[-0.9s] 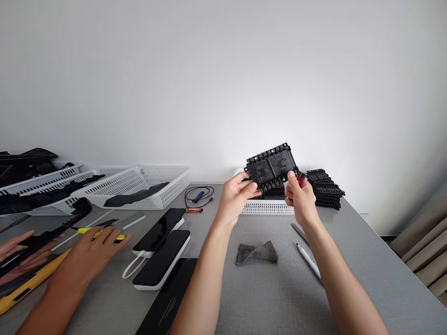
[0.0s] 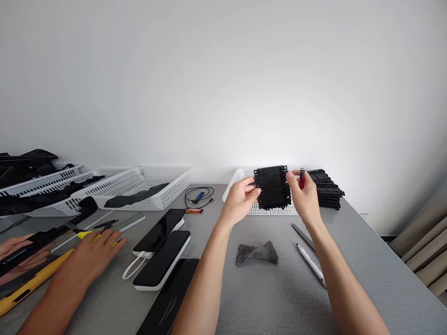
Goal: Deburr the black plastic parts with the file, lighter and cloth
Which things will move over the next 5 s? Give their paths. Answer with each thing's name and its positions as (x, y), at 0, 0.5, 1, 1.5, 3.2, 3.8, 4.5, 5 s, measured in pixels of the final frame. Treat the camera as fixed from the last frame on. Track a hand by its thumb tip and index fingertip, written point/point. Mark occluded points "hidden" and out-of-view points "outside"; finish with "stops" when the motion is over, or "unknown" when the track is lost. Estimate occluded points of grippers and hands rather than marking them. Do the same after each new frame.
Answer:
black plastic part: (272, 187) (277, 183) (283, 183) (279, 182) (276, 182) (273, 182) (280, 186) (273, 183)
red lighter: (302, 179) (281, 198) (283, 199) (285, 195) (310, 179) (291, 192) (269, 206) (284, 197)
left hand: (265, 189)/(263, 178) (266, 192)/(271, 181) (270, 195)/(275, 183) (267, 194)/(272, 181) (261, 182)/(260, 186) (261, 192)/(253, 187) (261, 194)/(259, 191) (258, 190)/(251, 187)
right hand: (289, 173)/(291, 179) (275, 186)/(278, 199) (279, 189)/(282, 199) (283, 184)/(284, 195) (293, 177)/(305, 181) unknown

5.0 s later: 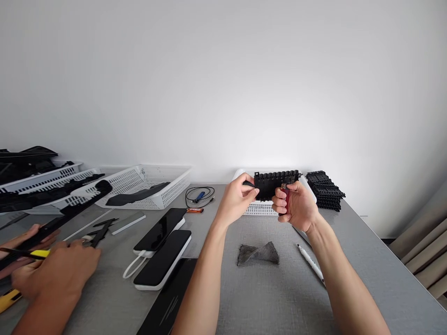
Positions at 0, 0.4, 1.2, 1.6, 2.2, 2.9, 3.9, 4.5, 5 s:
black plastic part: (276, 183) (273, 183) (283, 186) (269, 174) (274, 185) (274, 185) (280, 183) (283, 182) (269, 178)
red lighter: (286, 197) (297, 192) (274, 204) (287, 194) (303, 182) (299, 192) (288, 196) (283, 200) (307, 188)
left hand: (261, 190)/(254, 187) (258, 189)/(251, 187) (264, 194)/(264, 192) (259, 186)/(251, 181) (266, 185)/(266, 180) (263, 186)/(264, 178) (269, 190)/(273, 180) (269, 193)/(275, 181) (260, 180)/(258, 173)
right hand: (286, 188)/(287, 196) (297, 182)/(299, 191) (272, 194)/(274, 204) unknown

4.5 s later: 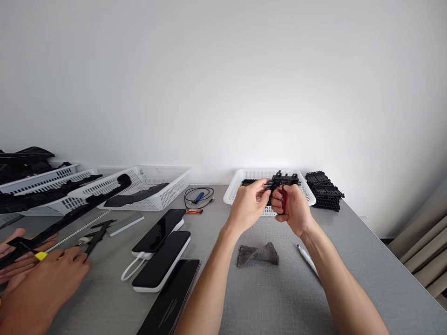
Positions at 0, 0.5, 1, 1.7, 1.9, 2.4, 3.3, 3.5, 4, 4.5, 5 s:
black plastic part: (284, 182) (269, 178) (270, 183) (282, 174) (281, 174) (274, 170) (287, 177) (287, 177) (271, 173) stops
red lighter: (284, 200) (307, 188) (298, 186) (321, 182) (319, 182) (286, 198) (277, 201) (277, 202) (290, 198) (287, 200) (311, 181)
left hand: (270, 193)/(275, 181) (260, 180)/(259, 174) (256, 174)/(253, 174) (266, 184)/(265, 175) (268, 186)/(265, 178) (263, 183)/(258, 176) (269, 189)/(267, 182) (269, 189)/(267, 182) (258, 182)/(253, 176) stops
right hand: (281, 188)/(281, 198) (297, 175)/(301, 186) (284, 184)/(295, 187) (300, 175)/(313, 186) (298, 175)/(311, 186) (283, 183)/(283, 198) (275, 193)/(277, 203) (275, 192)/(277, 203) (288, 185)/(290, 198) (284, 187)/(286, 199) (294, 178)/(300, 178)

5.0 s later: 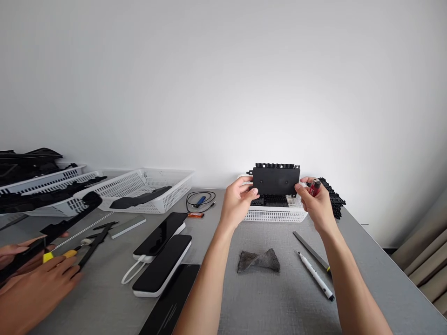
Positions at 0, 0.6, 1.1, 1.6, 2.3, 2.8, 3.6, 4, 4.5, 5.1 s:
black plastic part: (275, 180) (276, 185) (277, 188) (276, 187) (275, 187) (274, 187) (275, 183) (275, 184) (273, 189) (264, 181)
red lighter: (313, 188) (312, 192) (315, 187) (311, 188) (313, 189) (311, 189) (315, 190) (317, 190) (322, 191) (278, 246)
left hand: (262, 189)/(257, 182) (259, 194)/(257, 188) (256, 186)/(254, 173) (265, 189)/(258, 177) (262, 186)/(256, 176) (262, 188)/(256, 176) (256, 184)/(253, 178) (254, 185)/(257, 179) (261, 189)/(255, 174) (251, 185)/(246, 180)
right hand: (296, 184)/(302, 185) (301, 184)/(302, 189) (298, 190)/(302, 183) (297, 185)/(299, 182) (295, 184)/(296, 188) (294, 185)/(295, 189) (295, 184)/(295, 187) (299, 182)/(296, 183) (308, 180)/(304, 182) (286, 261)/(279, 242)

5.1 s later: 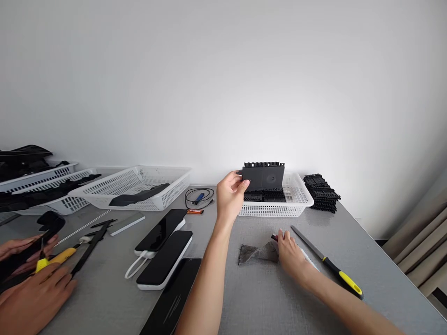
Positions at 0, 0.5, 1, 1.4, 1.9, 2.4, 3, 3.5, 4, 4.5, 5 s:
black plastic part: (263, 177) (276, 184) (283, 194) (269, 191) (266, 189) (265, 189) (267, 187) (269, 190) stops
red lighter: (277, 239) (283, 247) stops
metal file with black and yellow handle: (326, 261) (326, 261) (326, 261) (326, 261) (326, 254) (341, 201) (316, 167) (283, 187) (284, 187) (279, 188) (276, 189)
left hand: (251, 181)/(246, 176) (260, 186)/(257, 181) (266, 186)/(265, 174) (262, 190)/(255, 184) (259, 187)/(250, 179) (258, 185)/(249, 177) (260, 186)/(252, 177) (261, 188)/(257, 176) stops
right hand: (284, 252)/(277, 235) (292, 203)/(276, 213) (299, 193)/(297, 195) (310, 238)/(311, 231) (331, 261)/(330, 265) (346, 211)/(331, 212) (319, 169)/(307, 195) (282, 184)/(299, 200) (281, 184)/(299, 199) (276, 184)/(294, 200) (273, 185)/(292, 201)

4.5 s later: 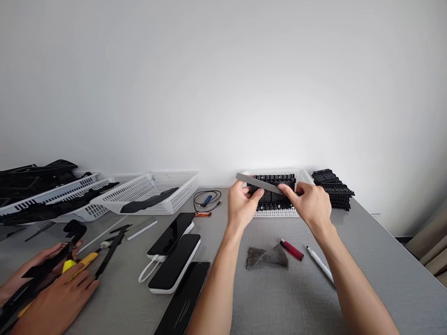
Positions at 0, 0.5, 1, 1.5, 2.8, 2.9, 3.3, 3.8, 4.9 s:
black plastic part: (274, 192) (274, 193) (273, 192) (271, 192) (269, 192) (264, 190) (269, 192) (271, 194) (266, 192)
metal file with black and yellow handle: (279, 190) (275, 191) (278, 191) (284, 187) (289, 185) (303, 180) (288, 185) (302, 174) (301, 173)
left hand: (265, 190)/(257, 179) (266, 191)/(257, 179) (265, 191)/(257, 179) (264, 190)/(256, 179) (262, 189)/(252, 177) (259, 189)/(248, 177) (262, 190)/(252, 177) (266, 192)/(259, 180) (265, 183)/(258, 182)
right hand: (280, 184)/(301, 201) (276, 185)/(298, 202) (279, 184)/(300, 204) (285, 182)/(303, 200) (288, 177)/(305, 198) (301, 174)/(315, 196) (288, 177)/(305, 198) (284, 179)/(295, 185) (280, 185)/(291, 196)

